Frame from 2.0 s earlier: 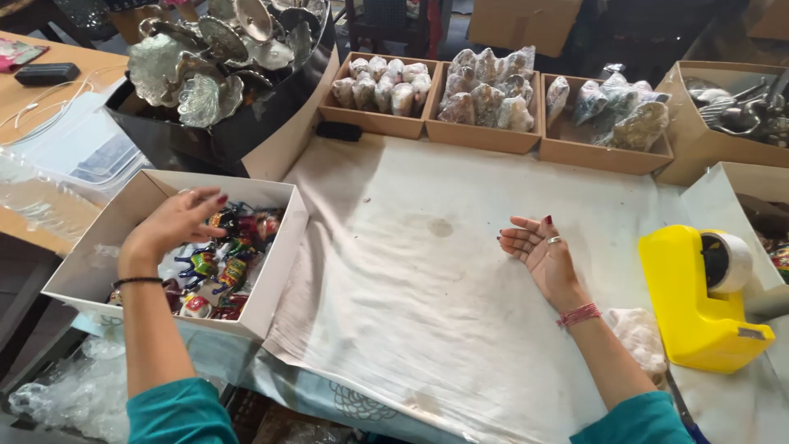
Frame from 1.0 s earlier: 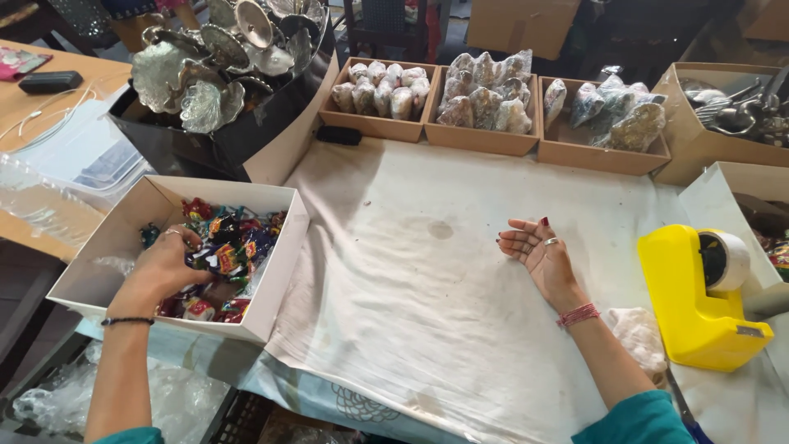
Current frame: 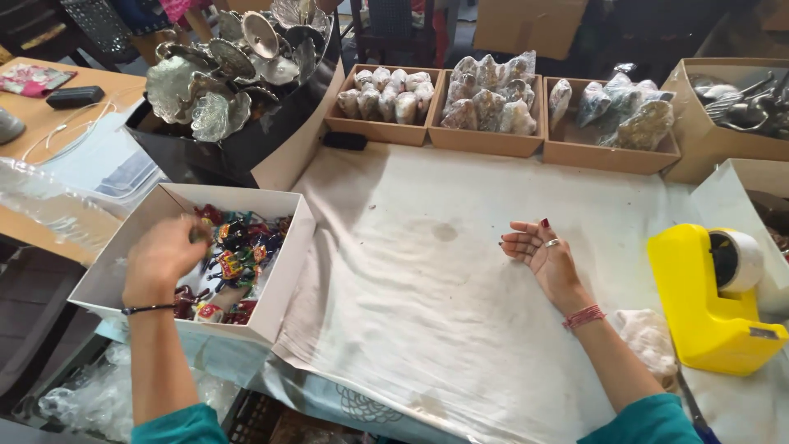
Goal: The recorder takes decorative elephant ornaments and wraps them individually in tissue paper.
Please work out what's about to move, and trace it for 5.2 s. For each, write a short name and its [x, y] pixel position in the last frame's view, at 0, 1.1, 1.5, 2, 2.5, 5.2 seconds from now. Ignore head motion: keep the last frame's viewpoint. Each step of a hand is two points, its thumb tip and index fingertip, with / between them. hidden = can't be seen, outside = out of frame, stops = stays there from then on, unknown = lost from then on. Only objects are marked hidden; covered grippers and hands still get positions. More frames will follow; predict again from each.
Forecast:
dark painted animal ornament: [197, 234] [122, 295] [122, 295] [122, 295] [122, 295] hidden
dark blue ornament with green and orange saddle: [229, 265] [217, 264] [193, 253] [186, 268] [212, 273] [212, 273]
left hand: [215, 236]/[212, 223] [216, 276]/[213, 257] [196, 265]/[193, 242] [186, 268]/[161, 238] [243, 276]/[239, 271] [616, 416]/[603, 315]
right hand: [547, 220]/[514, 227] [545, 220]/[512, 226] [514, 221]/[500, 226] [292, 265]/[284, 229] [301, 272]/[296, 240] outside

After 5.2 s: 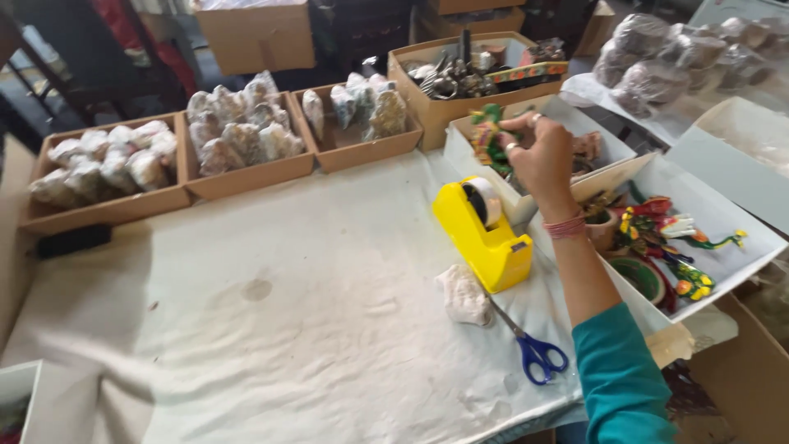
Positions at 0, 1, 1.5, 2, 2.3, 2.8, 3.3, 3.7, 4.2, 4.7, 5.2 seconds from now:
green painted camel ornament: [492, 138] [293, 282] [315, 274] [311, 274] [308, 273] [310, 274] [310, 274] [313, 274] [315, 277] [319, 282] [312, 282]
crumpled white tissue cloth: [465, 296] [456, 294] [324, 223] [340, 238] [362, 235] [358, 242] [328, 245] [324, 245] [336, 258] [357, 243] [331, 258]
left hand: outside/[389, 365] [309, 284]/[283, 269] [316, 289]/[305, 258] [318, 284]/[305, 267] [316, 285]/[303, 269] [316, 286]/[303, 269] [317, 285]/[304, 270] [318, 285]/[309, 271] [318, 290]/[312, 269] [324, 293]/[314, 277] [320, 293]/[307, 269]
right hand: [502, 145]/[499, 135] [443, 304]/[459, 288] [339, 237]/[333, 226] [348, 247]/[343, 227] [379, 221]/[368, 217] [370, 244]/[356, 239] [341, 258]/[336, 234] [339, 261]/[333, 245] [337, 261]/[332, 252] [362, 238]/[356, 239] [335, 268]/[335, 258]

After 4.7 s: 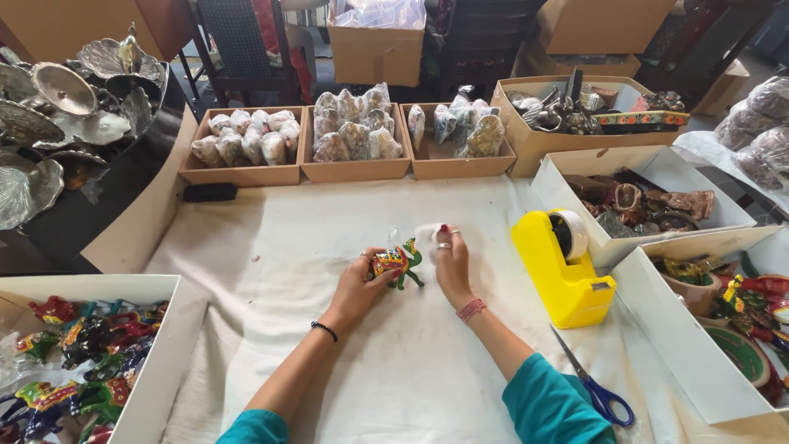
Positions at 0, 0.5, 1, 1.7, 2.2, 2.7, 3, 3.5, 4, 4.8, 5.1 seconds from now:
crumpled white tissue cloth: [429, 238] [405, 245] [401, 246] [400, 246] [435, 229] [405, 248] [410, 249] [411, 244] [419, 244] [408, 241] [402, 241]
left hand: [395, 271]/[388, 256] [392, 270]/[386, 246] [393, 270]/[386, 246] [395, 269]/[385, 246] [388, 268]/[382, 241] [392, 271]/[385, 250] [388, 269]/[383, 248] stops
right hand: [437, 233]/[431, 233] [410, 251]/[411, 242] [410, 253]/[412, 241] [407, 252]/[411, 247] [436, 235]/[438, 225] [409, 247]/[408, 239] [416, 247]/[413, 240] [414, 252]/[411, 239] [419, 248]/[409, 239] [413, 245]/[411, 241] [410, 251]/[414, 240]

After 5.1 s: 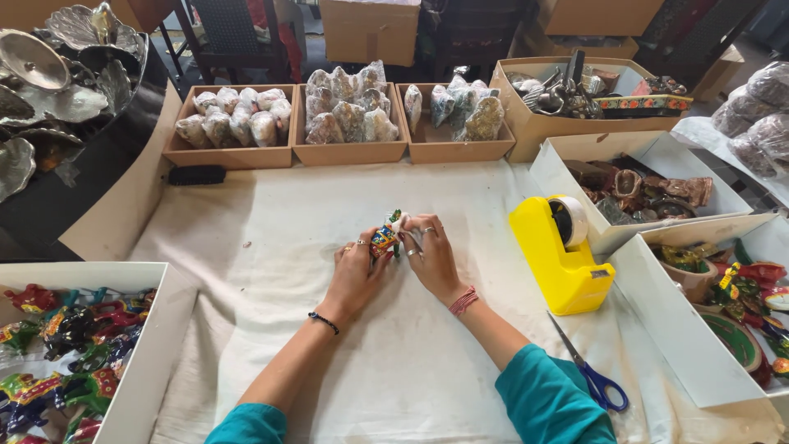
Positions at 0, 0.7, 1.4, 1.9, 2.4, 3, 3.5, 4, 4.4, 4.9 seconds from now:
crumpled white tissue cloth: [399, 224] [396, 229] [386, 239] [382, 246] [390, 235] [386, 235] [392, 234] [383, 241] [381, 242] [397, 230]
left hand: [386, 256]/[377, 228] [386, 255]/[380, 227] [388, 258]/[382, 228] [380, 261]/[383, 228] [384, 261]/[385, 232] [384, 262]/[368, 214] [385, 261]/[371, 220] [384, 262]/[381, 235] stops
right hand: [407, 234]/[412, 224] [405, 242]/[400, 227] [397, 251]/[391, 235] [392, 262]/[382, 249] [396, 255]/[387, 238] [396, 266]/[378, 242] [401, 255]/[389, 237] [395, 258]/[384, 244] [394, 257]/[380, 248] [402, 246]/[394, 234]

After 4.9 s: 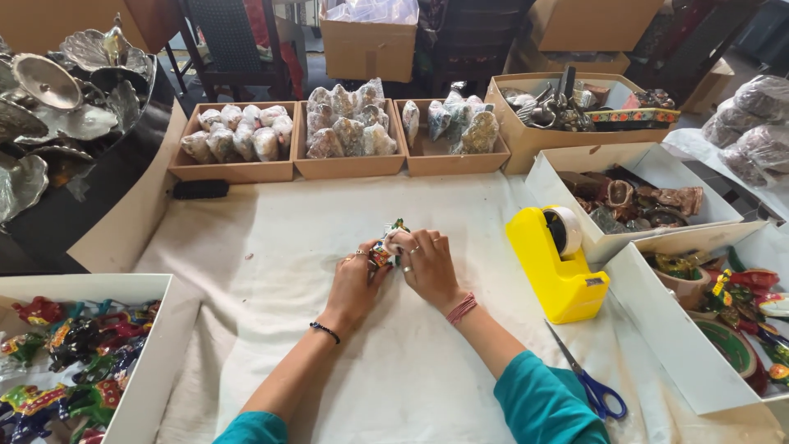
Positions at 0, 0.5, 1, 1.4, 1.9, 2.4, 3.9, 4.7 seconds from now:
crumpled white tissue cloth: [396, 241] [384, 247] [385, 243] [419, 230] [414, 244] [404, 236] stops
left hand: [386, 268]/[379, 241] [379, 266]/[376, 243] [379, 259]/[373, 249] [367, 245]/[361, 240] [397, 268]/[380, 261] [387, 257]/[379, 251] [392, 264]/[384, 253] [391, 263]/[382, 255]
right hand: [400, 256]/[392, 244] [393, 267]/[377, 244] [393, 261]/[383, 245] [422, 231]/[418, 222] [415, 233]/[412, 248] [412, 234]/[410, 249] [417, 237]/[411, 244] [407, 249]/[411, 236]

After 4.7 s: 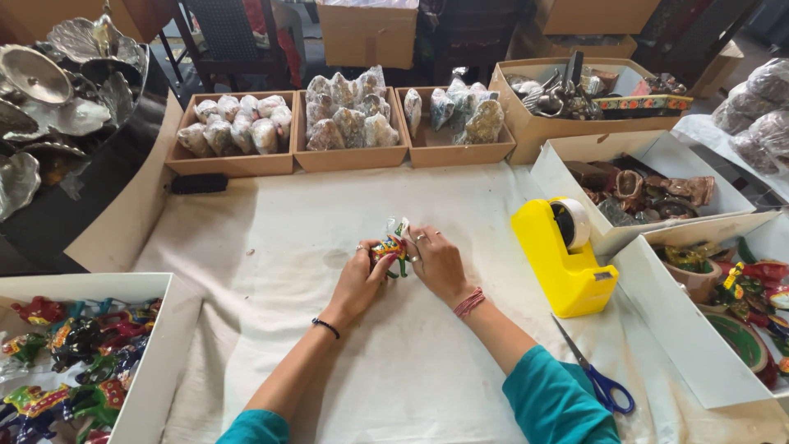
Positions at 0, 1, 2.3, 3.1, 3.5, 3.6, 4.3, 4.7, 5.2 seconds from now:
crumpled white tissue cloth: [403, 233] [399, 239] [379, 234] [398, 229] [405, 224] [412, 224] [423, 228] [424, 234] [412, 230]
left hand: [391, 256]/[382, 247] [385, 254]/[369, 235] [379, 264]/[371, 252] [394, 266]/[383, 246] [394, 265]/[384, 243] [393, 263]/[382, 242] [383, 253]/[371, 241] stops
right hand: [408, 242]/[411, 228] [406, 252]/[399, 231] [393, 259]/[373, 243] [406, 239]/[407, 232] [420, 225]/[413, 233] [430, 222]/[417, 225] [435, 230]/[430, 216] [439, 231]/[428, 222] [424, 237]/[413, 221]

